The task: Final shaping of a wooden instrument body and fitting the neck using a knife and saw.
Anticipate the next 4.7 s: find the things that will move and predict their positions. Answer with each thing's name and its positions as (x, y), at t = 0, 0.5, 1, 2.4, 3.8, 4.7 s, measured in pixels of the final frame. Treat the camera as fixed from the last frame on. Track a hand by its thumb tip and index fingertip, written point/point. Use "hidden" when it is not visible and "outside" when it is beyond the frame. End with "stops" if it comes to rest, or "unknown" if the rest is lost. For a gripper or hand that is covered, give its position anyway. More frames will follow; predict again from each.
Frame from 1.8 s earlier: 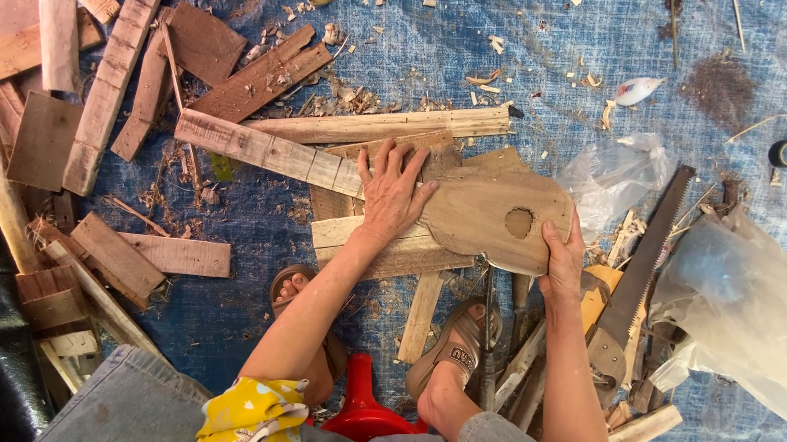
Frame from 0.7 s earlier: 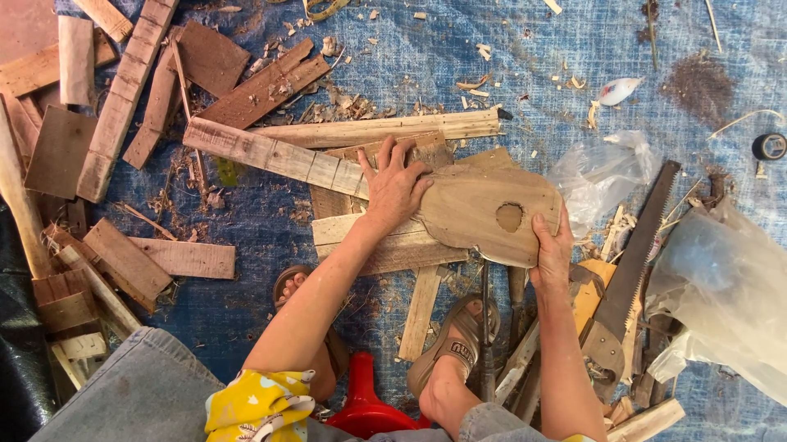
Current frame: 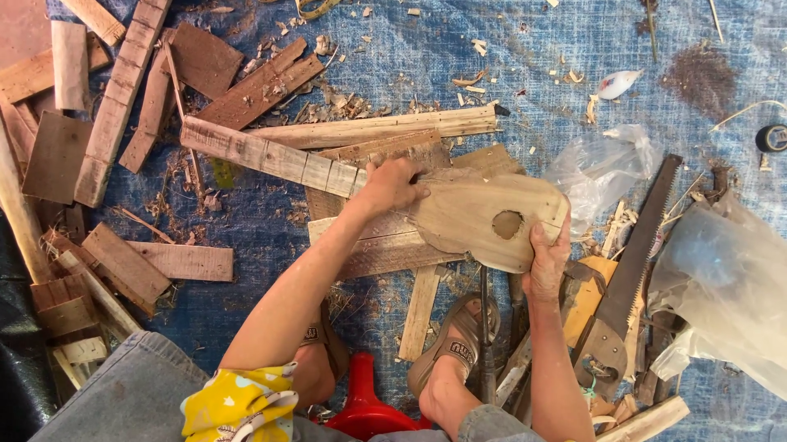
wooden instrument with long fretted neck: (347, 180) (345, 184) (344, 184) (337, 162) (352, 149) (351, 144)
left hand: (427, 194)/(427, 178) (427, 198)/(425, 177) (428, 192)/(429, 173) (400, 207)/(415, 170) (398, 195)/(421, 163) (396, 195)/(421, 164)
right hand: (534, 223)/(565, 201) (537, 230)/(570, 206) (537, 229)/(568, 206) (447, 177)/(445, 166) stops

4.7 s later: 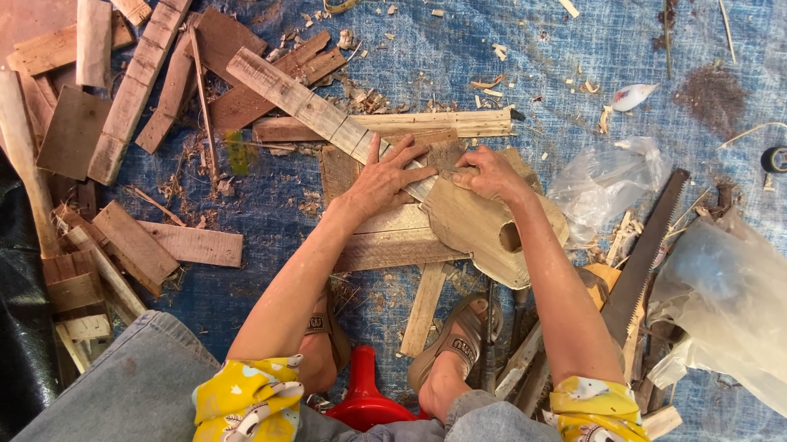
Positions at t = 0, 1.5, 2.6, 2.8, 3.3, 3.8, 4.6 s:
wooden instrument with long fretted neck: (366, 146) (384, 151) (374, 155) (374, 153) (378, 152) (378, 151) (355, 204)
thin wooden soundboard with round hole: (496, 227) (502, 225) (494, 232) (495, 231) (499, 232) (498, 228) (492, 264)
left hand: (408, 199)/(435, 170) (430, 207)/(443, 189) (440, 199)/(446, 166) (441, 197)/(445, 165) (443, 196)/(448, 164) (444, 188)/(448, 163) (432, 238)/(430, 215)
right hand: (455, 182)/(456, 170) (468, 172)/(482, 152) (527, 263)/(538, 258) (526, 261)/(537, 257) (530, 259)/(539, 257) (531, 257)/(541, 252) (526, 285)/(544, 263)

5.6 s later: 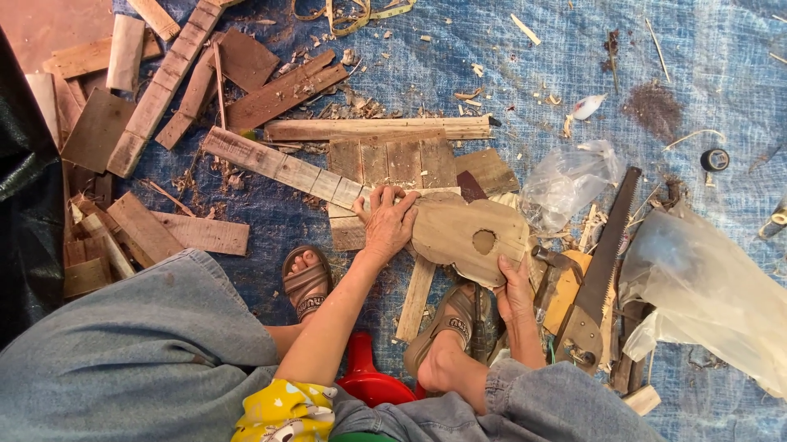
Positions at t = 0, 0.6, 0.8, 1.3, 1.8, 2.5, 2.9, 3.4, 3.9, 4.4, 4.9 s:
left hand: (415, 210)/(417, 196) (415, 210)/(415, 193) (415, 211)/(415, 194) (389, 224)/(397, 191) (390, 220)/(399, 190) (408, 207)/(408, 183) (411, 207)/(413, 186) (399, 227)/(407, 180) (392, 217)/(403, 188) stops

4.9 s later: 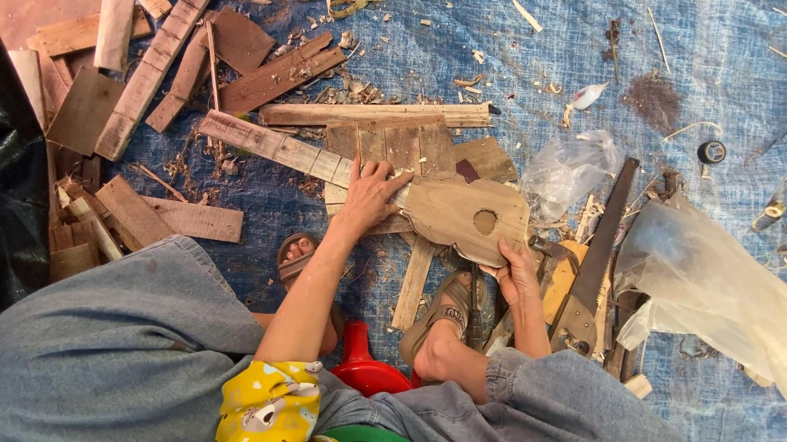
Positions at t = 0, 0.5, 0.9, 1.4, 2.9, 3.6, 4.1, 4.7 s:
wooden instrument with long fretted neck: (346, 172) (346, 172) (346, 173) (350, 172) (432, 159) (449, 160) (459, 163) (456, 159)
thin wooden soundboard with round hole: (469, 220) (470, 219) (472, 220) (471, 224) (474, 252) (470, 267) (469, 268) (459, 268)
left hand: (395, 208)/(408, 176) (397, 207)/(411, 176) (397, 206)/(409, 171) (425, 216)/(403, 217) (456, 244)/(451, 209) (464, 244)/(443, 187) (465, 248)/(450, 190) (461, 240)/(456, 202)
right hand: (502, 238)/(505, 232) (504, 241)/(509, 230) (505, 240)/(510, 230) (504, 245)/(510, 235) (511, 230)/(509, 217) (504, 235)/(517, 214) (504, 236)/(508, 218) (490, 228)/(492, 207)

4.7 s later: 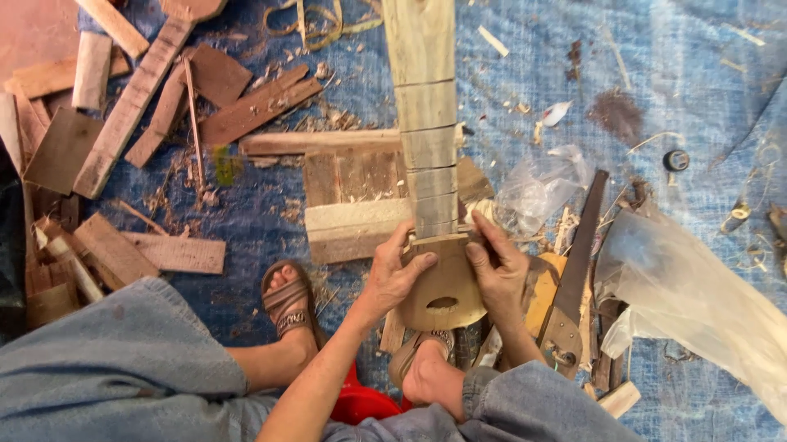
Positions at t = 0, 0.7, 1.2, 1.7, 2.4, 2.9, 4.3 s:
wooden instrument with long fretted neck: (432, 178) (439, 164) (443, 164) (418, 166) (374, 175) (329, 203) (324, 217)
thin wooden soundboard with round hole: (440, 285) (435, 295) (435, 297) (432, 289) (437, 269) (433, 240) (428, 199)
left hand: (440, 257)/(434, 220) (437, 257)/(425, 216) (431, 262)/(419, 236) (426, 252)/(410, 230) (416, 238)/(400, 219) (395, 235)/(388, 227) (373, 235)/(367, 188)
right hand: (468, 244)/(469, 224) (441, 223)/(441, 202) (445, 221)/(444, 212) (472, 216)/(459, 193) (432, 224)/(429, 205) (421, 213)/(416, 187) (410, 239)/(402, 210)

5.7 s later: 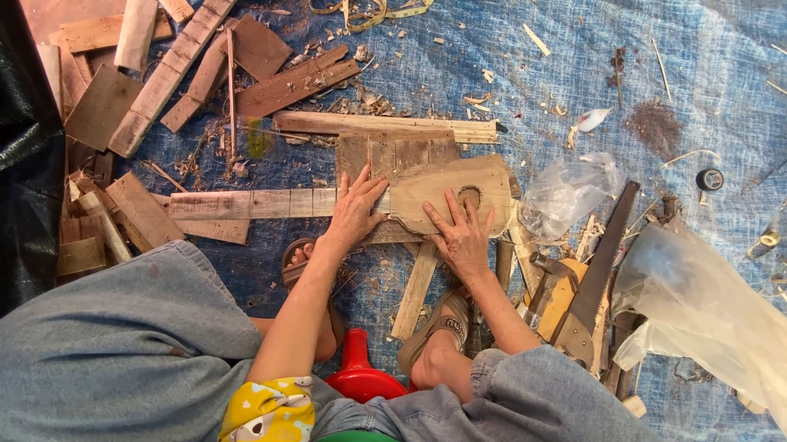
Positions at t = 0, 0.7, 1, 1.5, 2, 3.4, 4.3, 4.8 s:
dark knife with hooked blade: hidden hidden hidden hidden hidden (476, 295) (475, 287) (576, 286)
left hand: (386, 222)/(388, 181) (388, 225)/(387, 176) (393, 227)/(388, 172) (394, 226)/(390, 175) (385, 223)/(390, 176) (409, 229)/(408, 216) (424, 306)/(413, 266) (424, 303)/(414, 264)
right hand: (426, 234)/(425, 205) (425, 232)/(423, 203) (424, 232)/(423, 204) (424, 233)/(423, 204) (424, 234)/(423, 205) (486, 308)/(501, 291) (473, 299)/(481, 301) (571, 300)/(553, 309)

